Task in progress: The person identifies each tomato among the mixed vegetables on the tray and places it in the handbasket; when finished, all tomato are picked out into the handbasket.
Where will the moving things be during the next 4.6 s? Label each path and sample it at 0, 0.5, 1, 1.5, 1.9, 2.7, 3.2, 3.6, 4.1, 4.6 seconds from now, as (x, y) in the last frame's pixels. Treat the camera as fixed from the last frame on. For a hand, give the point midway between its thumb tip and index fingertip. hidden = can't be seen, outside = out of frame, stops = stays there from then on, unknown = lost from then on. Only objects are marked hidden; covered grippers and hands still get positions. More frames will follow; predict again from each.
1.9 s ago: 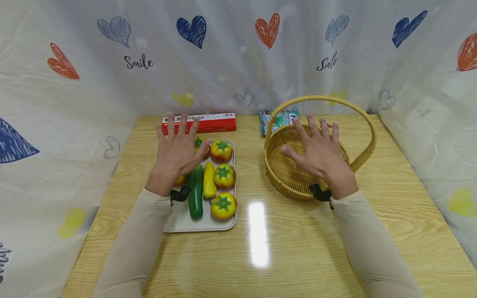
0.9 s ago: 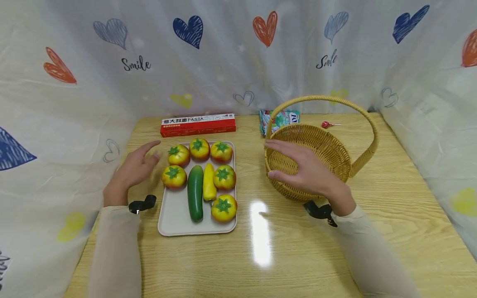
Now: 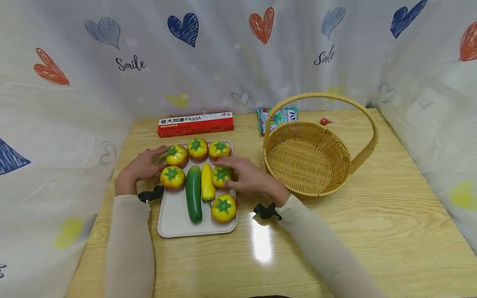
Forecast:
yellow-red tomato: (222, 177) (223, 179) (222, 175) (273, 149) (280, 155) (274, 155) stops
yellow-red tomato: (224, 209) (224, 209) (224, 209) (224, 209) (224, 209) (224, 209) (224, 209) (224, 209) (223, 208) (232, 202)
right hand: (216, 174) (222, 176) (221, 173) (273, 149) (281, 153) (285, 154) (259, 180) (232, 198) (217, 207) (234, 201)

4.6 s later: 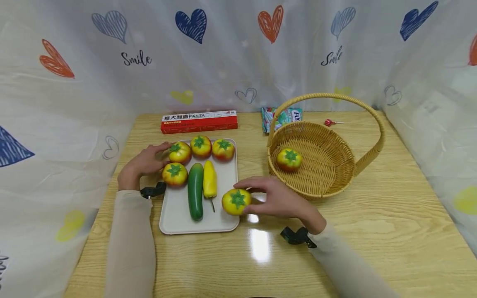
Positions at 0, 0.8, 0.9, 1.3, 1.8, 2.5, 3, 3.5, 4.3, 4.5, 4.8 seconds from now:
yellow-red tomato: (236, 201) (297, 174) (294, 173) (288, 166) (289, 171) stops
yellow-red tomato: (223, 150) (223, 150) (223, 150) (223, 150) (223, 150) (223, 150) (223, 150) (223, 150) (268, 164) (296, 167) (318, 174)
right hand: (238, 200) (297, 173) (294, 172) (289, 166) (289, 164) (234, 146) (219, 139) (221, 146) (269, 164) (297, 167) (317, 173)

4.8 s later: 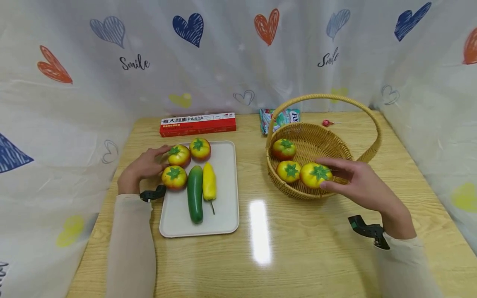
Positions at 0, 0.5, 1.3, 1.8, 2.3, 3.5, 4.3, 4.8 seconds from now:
yellow-red tomato: (316, 175) (298, 179) (286, 170) stops
yellow-red tomato: (200, 149) (200, 149) (200, 149) (200, 149) (200, 149) (263, 165) (310, 180) (299, 181)
right hand: (315, 174) (298, 178) (283, 162) (225, 152) (197, 141) (263, 163) (308, 178) (297, 177)

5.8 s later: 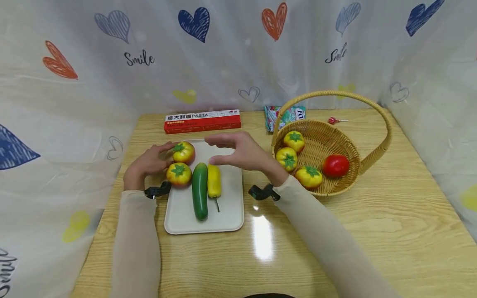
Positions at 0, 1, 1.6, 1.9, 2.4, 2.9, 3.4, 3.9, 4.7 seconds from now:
yellow-red tomato: (183, 153) (189, 153) (230, 161) (289, 155) (310, 155) stops
right hand: (206, 151) (185, 149) (228, 157) (287, 153) (308, 152) (309, 152) (309, 154) (281, 155) (183, 172)

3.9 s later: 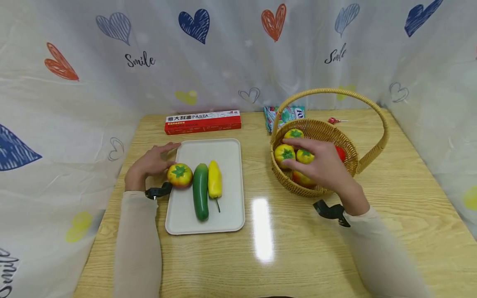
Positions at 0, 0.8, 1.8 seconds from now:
yellow-red tomato: (180, 175) (180, 175) (225, 169)
right hand: (281, 154) (183, 172) (215, 168)

